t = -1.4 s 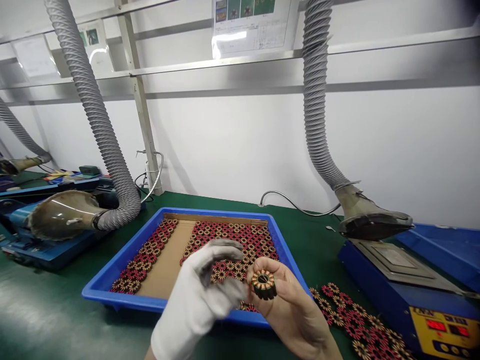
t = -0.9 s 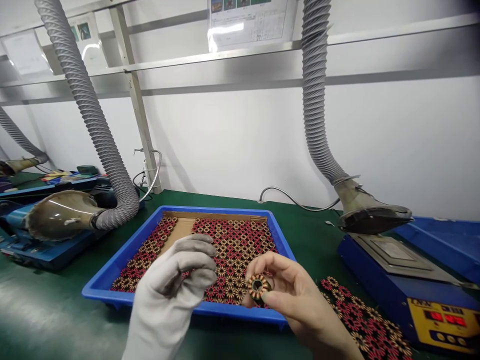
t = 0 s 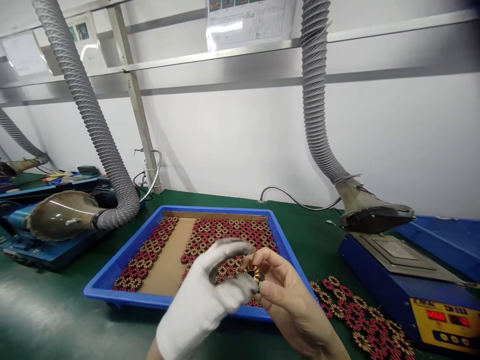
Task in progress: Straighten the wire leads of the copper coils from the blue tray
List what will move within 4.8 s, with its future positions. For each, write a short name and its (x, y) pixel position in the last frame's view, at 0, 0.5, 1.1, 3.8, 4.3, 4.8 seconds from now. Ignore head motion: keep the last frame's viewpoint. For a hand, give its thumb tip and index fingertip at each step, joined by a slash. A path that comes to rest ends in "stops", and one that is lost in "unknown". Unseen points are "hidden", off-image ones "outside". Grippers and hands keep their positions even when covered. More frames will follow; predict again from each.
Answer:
gold copper wound coil: (253, 276) (255, 276) (183, 234) hidden hidden hidden
red wound coil: hidden hidden hidden hidden outside (280, 267)
right hand: (259, 285)/(256, 265) (263, 280)/(257, 264) (286, 247)/(289, 266) unknown

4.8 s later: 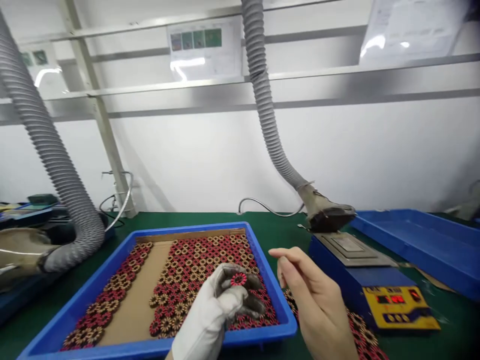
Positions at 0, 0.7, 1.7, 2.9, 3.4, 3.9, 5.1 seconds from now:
red wound coil: (239, 281) (233, 311) hidden (228, 297) (225, 297) (227, 300) (227, 311)
left hand: (248, 287)/(244, 277) (243, 321)/(237, 296) unknown
right hand: (282, 260)/(266, 259) (245, 287)/(236, 296) (255, 283)/(249, 303) (233, 290)/(234, 313) (233, 287)/(234, 308) (235, 283)/(237, 306) (230, 304)/(228, 320)

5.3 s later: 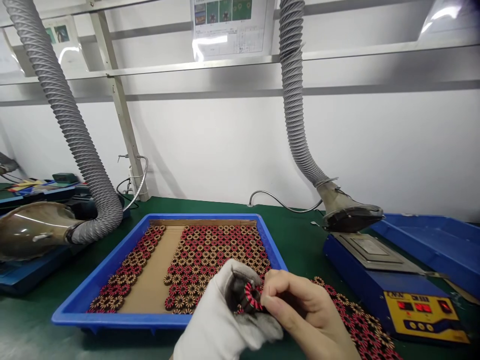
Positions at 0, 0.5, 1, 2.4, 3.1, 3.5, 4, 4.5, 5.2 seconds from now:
red wound coil: (253, 297) (258, 294) (257, 292) (261, 296) (260, 292) (259, 287) (249, 287) (253, 291) (245, 301)
left hand: (287, 332)/(258, 285) (262, 290)/(264, 290) (260, 284)/(263, 284) (281, 314)/(264, 290) (265, 282)/(259, 286) (265, 284)/(255, 280) (269, 299)/(258, 277) (283, 299)/(265, 298) (254, 301)/(261, 302)
right hand: (259, 290)/(264, 315) (265, 285)/(263, 309) (262, 277)/(263, 303) (263, 283)/(267, 311) (264, 278)/(266, 304) (278, 266)/(275, 287) (267, 288)/(273, 315) (256, 291)/(246, 303) (276, 267)/(280, 299)

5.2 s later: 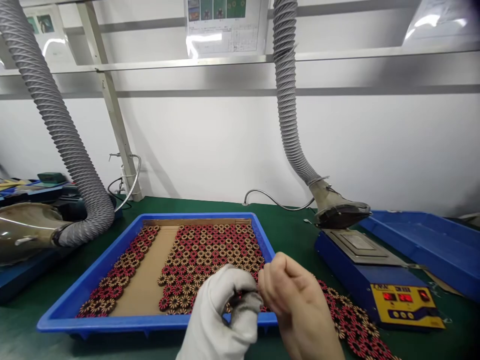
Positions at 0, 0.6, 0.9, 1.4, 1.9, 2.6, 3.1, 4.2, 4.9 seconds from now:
red wound coil: (240, 299) (235, 304) (230, 304) (229, 306) (227, 308) hidden hidden (227, 303) (231, 313)
left hand: (248, 298)/(255, 299) (233, 297)/(247, 300) (228, 295)/(243, 299) (232, 295)/(241, 296) (223, 294)/(237, 300) (222, 291)/(235, 296) (233, 295)/(240, 299) (227, 293)/(240, 299) (230, 297)/(242, 306)
right hand: (270, 264)/(274, 296) (261, 283)/(257, 301) (259, 288)/(252, 292) (255, 282)/(261, 314) (253, 294)/(245, 295) (262, 274)/(261, 305) (253, 287)/(255, 312) (255, 288)/(248, 291) (263, 282)/(261, 305)

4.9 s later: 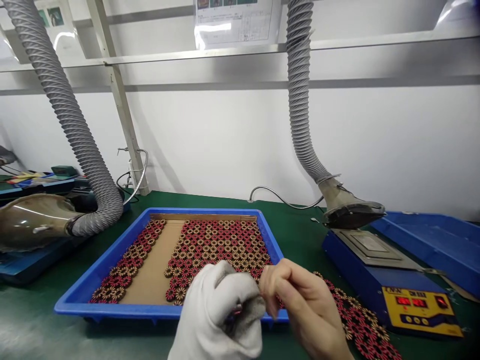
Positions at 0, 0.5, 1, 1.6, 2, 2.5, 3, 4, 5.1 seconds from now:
red wound coil: (239, 309) (239, 308) (237, 296) (234, 281) (246, 269) (239, 288) (254, 270) hidden (236, 277)
left hand: (238, 293)/(250, 302) (241, 297)/(255, 308) (242, 269)/(253, 268) (217, 256)/(216, 254) (245, 286)/(249, 278) (242, 278)/(243, 271) (235, 296)/(237, 260) (232, 294)/(248, 285) (197, 254)/(189, 239)
right hand: (273, 280)/(270, 303) (288, 270)/(282, 286) (246, 287)/(249, 265) (239, 284)/(236, 268) (250, 271)/(243, 256) (241, 292)/(239, 269) (263, 263)/(251, 254) (230, 291)/(235, 262) (243, 275)/(237, 267)

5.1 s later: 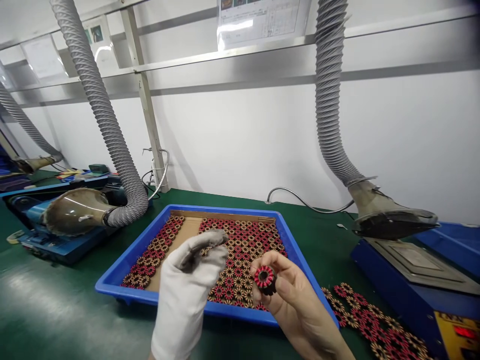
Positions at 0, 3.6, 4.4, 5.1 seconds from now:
red wound coil: hidden hidden (333, 290) (304, 301)
left hand: (224, 252)/(217, 237) outside (360, 293)/(340, 281) (331, 315)/(305, 295)

